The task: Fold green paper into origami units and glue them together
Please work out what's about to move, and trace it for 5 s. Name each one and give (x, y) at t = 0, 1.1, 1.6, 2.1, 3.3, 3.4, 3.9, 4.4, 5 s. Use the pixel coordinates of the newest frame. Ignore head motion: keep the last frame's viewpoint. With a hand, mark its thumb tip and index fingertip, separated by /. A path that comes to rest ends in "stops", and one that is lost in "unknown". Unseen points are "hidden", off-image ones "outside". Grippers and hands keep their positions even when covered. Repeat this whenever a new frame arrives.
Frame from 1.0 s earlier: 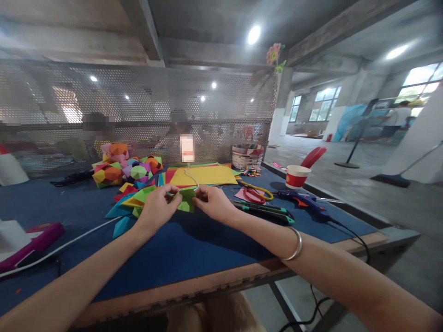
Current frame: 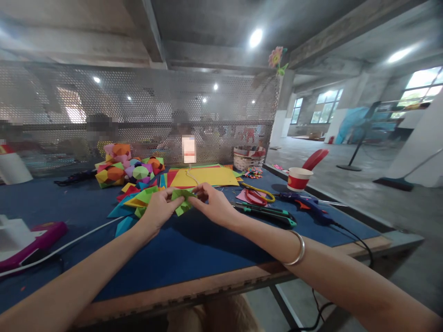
green folded origami paper: (183, 201) (186, 208) (187, 207) (184, 206) (183, 202) (181, 201) (176, 200) stops
dark blue hot glue gun: (305, 202) (305, 202) (305, 202) (305, 202) (293, 176) (266, 171) (202, 182) (204, 193) (203, 193)
left hand: (187, 194)/(186, 195) (192, 203)/(189, 206) (193, 199)/(190, 201) (190, 198)/(187, 203) (187, 194)/(185, 197) (186, 193)/(185, 195) (179, 190)/(178, 192) stops
right hand: (189, 200)/(192, 197) (195, 200)/(195, 207) (192, 201)/(195, 205) (212, 194)/(210, 198) (284, 190)/(281, 185) (256, 190)/(255, 185) (194, 190)/(196, 192) (199, 197)/(206, 200) (200, 198)/(205, 199)

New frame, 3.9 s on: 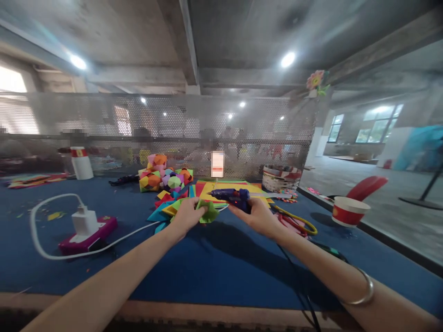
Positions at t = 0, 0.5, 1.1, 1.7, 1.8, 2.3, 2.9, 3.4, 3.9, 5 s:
dark blue hot glue gun: (236, 198) (238, 210) (236, 210) (236, 209) (236, 210) (237, 209) (236, 209) (237, 209) (253, 204) (302, 215)
right hand: (229, 206)/(229, 207) (233, 214)/(240, 217) (233, 214)/(238, 216) (233, 214)/(238, 216) (233, 215)/(238, 216) (234, 214)/(239, 215) (234, 214)/(239, 216) (235, 213)/(240, 215) (250, 211)/(255, 212) (287, 208)/(287, 215)

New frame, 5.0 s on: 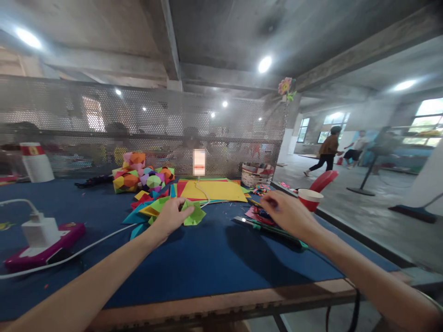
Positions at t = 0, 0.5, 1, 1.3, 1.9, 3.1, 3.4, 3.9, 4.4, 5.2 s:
green folded origami paper: (193, 214) (193, 217) (193, 219) (186, 229) (188, 225) (191, 230) (191, 229) (192, 223) (197, 223) (198, 219)
dark blue hot glue gun: (271, 208) (290, 220) stops
left hand: (196, 206)/(193, 209) (199, 210)/(197, 212) (197, 213)/(193, 217) (195, 224)/(189, 227) (197, 216)/(191, 220) (202, 227)/(194, 231) (202, 227)/(195, 229) (201, 218)/(195, 220) (205, 215)/(199, 216) (201, 209)/(194, 212)
right hand: (260, 203)/(260, 209) (197, 206)/(199, 213) (201, 205)/(203, 213) (198, 211)/(199, 215) (196, 216)/(200, 221) (198, 229)/(201, 232) (200, 227)/(202, 234) (199, 222)/(201, 227) (206, 221)/(204, 222) (202, 217)/(202, 218)

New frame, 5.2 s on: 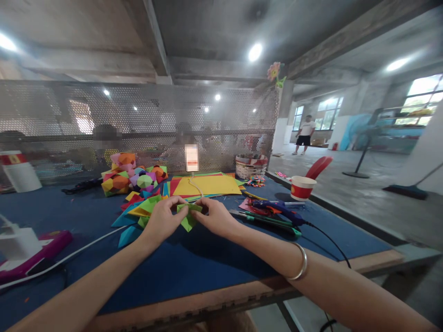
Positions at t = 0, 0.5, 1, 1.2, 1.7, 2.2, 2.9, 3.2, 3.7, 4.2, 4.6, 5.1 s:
left hand: (191, 205)/(185, 209) (193, 208)/(188, 211) (186, 200)/(182, 201) (187, 202)/(183, 203) (192, 209)/(187, 212) (195, 211)/(189, 216) (194, 209)/(188, 213) (192, 207)/(187, 209) (186, 201)/(182, 200) (194, 210)/(191, 211) (195, 211)/(191, 213) unknown
right hand: (192, 214)/(192, 214) (194, 212)/(192, 215) (186, 214)/(194, 219) (188, 217)/(196, 224) (191, 209)/(190, 210) (196, 213)/(193, 215) (196, 212)/(193, 214) (193, 212)/(191, 209) (193, 218)/(193, 217) (195, 213)/(191, 210) stops

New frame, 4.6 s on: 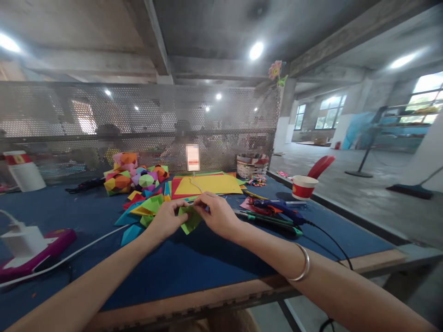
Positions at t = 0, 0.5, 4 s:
dark blue hot glue gun: (282, 209) (282, 209) (287, 194)
black and green utility knife: (273, 222) (273, 222) (277, 210)
right hand: (195, 207)/(193, 210) (195, 206)/(196, 211) (274, 210)/(283, 205)

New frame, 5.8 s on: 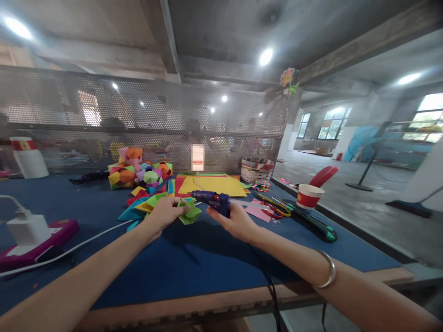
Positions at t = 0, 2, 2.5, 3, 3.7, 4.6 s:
green folded origami paper: (189, 212) (186, 206) (202, 229) stops
left hand: (193, 204)/(190, 208) (190, 201)/(188, 203) (209, 222)/(207, 223) (210, 219)/(205, 223) stops
right hand: (206, 209)/(208, 214) (211, 215)/(212, 214) (207, 214)/(214, 211) (203, 223)/(212, 216) (208, 219)/(212, 215) (212, 220)/(212, 214)

